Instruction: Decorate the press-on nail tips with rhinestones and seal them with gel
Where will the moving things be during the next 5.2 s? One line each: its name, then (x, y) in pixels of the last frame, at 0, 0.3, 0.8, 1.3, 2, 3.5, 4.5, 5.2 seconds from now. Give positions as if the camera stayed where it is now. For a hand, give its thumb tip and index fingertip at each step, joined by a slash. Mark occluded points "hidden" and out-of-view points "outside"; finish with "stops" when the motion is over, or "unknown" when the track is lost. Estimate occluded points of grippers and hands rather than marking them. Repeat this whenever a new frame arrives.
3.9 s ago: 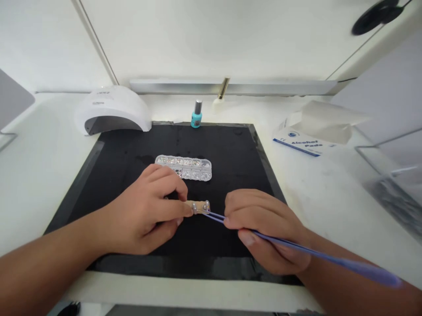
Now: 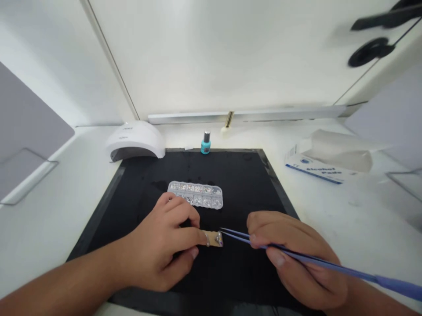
purple tweezers: (316, 262) (304, 223) (301, 225) (298, 223) (298, 224) (293, 205) (301, 209) (281, 181)
clear rhinestone compartment box: (195, 195) (195, 195) (195, 195) (195, 195) (195, 195) (183, 181) (197, 194) (203, 193)
left hand: (193, 246)/(209, 246) (185, 231)/(195, 231) (188, 240)/(199, 245) (190, 241)/(206, 245) (183, 234)/(197, 237) (175, 198)/(180, 187) (187, 201)/(203, 182) (196, 201)/(199, 192)
right hand: (264, 243)/(252, 244) (269, 217)/(256, 218) (262, 213)/(249, 208) (258, 211)/(244, 206) (258, 211)/(244, 207) (258, 193)/(249, 187) (270, 199)/(257, 192) (257, 188)/(240, 186)

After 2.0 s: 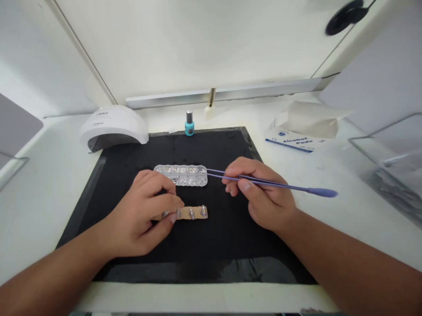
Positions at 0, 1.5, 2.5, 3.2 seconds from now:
purple tweezers: (272, 183) (270, 168) (277, 171) (257, 144)
clear rhinestone compartment box: (181, 175) (171, 162) (185, 173) (192, 173)
left hand: (171, 209)/(184, 210) (164, 179)/(169, 168) (175, 181)/(191, 161) (185, 180)/(187, 171)
right hand: (239, 178)/(226, 176) (238, 162)/(231, 158) (250, 167)/(239, 162) (235, 154)/(220, 156)

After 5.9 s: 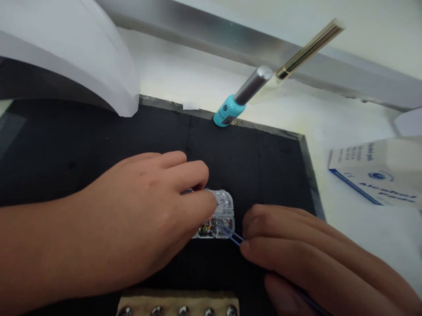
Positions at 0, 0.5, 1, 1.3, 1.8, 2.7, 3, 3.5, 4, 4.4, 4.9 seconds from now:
clear rhinestone compartment box: (211, 216) (210, 216) (210, 214) (204, 206) (178, 233) (173, 230) stops
left hand: (197, 206)/(191, 218) (195, 206)/(190, 220) (199, 206)/(188, 216) (202, 210)/(190, 205) unknown

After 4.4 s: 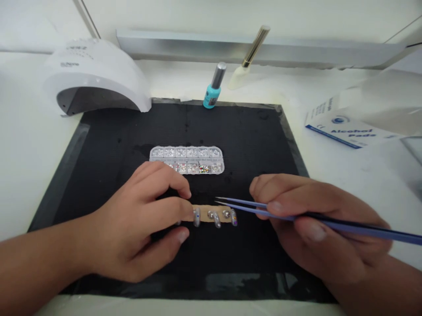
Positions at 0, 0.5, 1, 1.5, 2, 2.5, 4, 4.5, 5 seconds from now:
purple tweezers: (320, 223) (367, 214) (388, 182) (294, 171) (273, 169) (269, 168) hidden hidden hidden
clear rhinestone compartment box: (187, 160) (187, 160) (203, 157) (209, 161) (214, 161) (215, 161) (215, 162) (207, 159) (189, 161)
left hand: (180, 223)/(194, 222) (172, 210)/(181, 203) (212, 154)/(219, 156) (213, 152)/(218, 157) (208, 153)/(215, 160) (207, 154)/(214, 162) (208, 154)/(212, 163) (210, 151)/(216, 159) (198, 148)/(208, 145)
right hand: (298, 228)/(267, 216) (297, 211)/(273, 198) (328, 188)/(294, 180) (254, 174)/(247, 175) (237, 170)/(231, 168) (242, 170)/(232, 168) unknown

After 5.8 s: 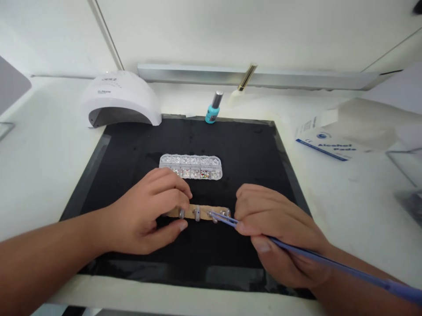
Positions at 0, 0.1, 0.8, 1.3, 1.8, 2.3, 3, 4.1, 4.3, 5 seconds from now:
purple tweezers: (310, 255) (308, 254) (292, 192) (278, 191) (275, 191) (269, 190) (264, 195) (255, 195) (255, 197) (259, 195)
left hand: (181, 217)/(186, 215) (181, 217)/(187, 216) (181, 171)/(192, 158) (187, 148)/(194, 143) (189, 148)/(194, 145) (190, 151)/(195, 150) (189, 151)/(195, 150) (192, 167)/(193, 169) stops
right hand: (254, 234)/(240, 237) (253, 232)/(239, 235) (248, 181)/(238, 183) (242, 188)/(232, 184) (244, 190)/(234, 183) (246, 191)/(232, 183) (245, 197)/(230, 186) (236, 195)/(226, 187) (237, 193)/(228, 190) (243, 199)/(234, 191)

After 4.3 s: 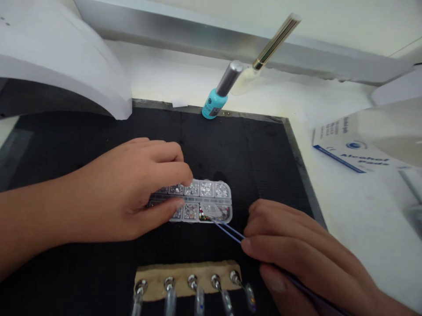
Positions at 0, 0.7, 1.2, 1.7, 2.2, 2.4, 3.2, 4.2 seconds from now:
purple tweezers: (300, 284) (320, 301) hidden hidden hidden hidden hidden hidden
left hand: (179, 195)/(180, 195) (178, 193)/(182, 192) (170, 229)/(182, 210) outside outside outside outside outside
right hand: (255, 253)/(244, 254) (273, 278)/(265, 282) unknown

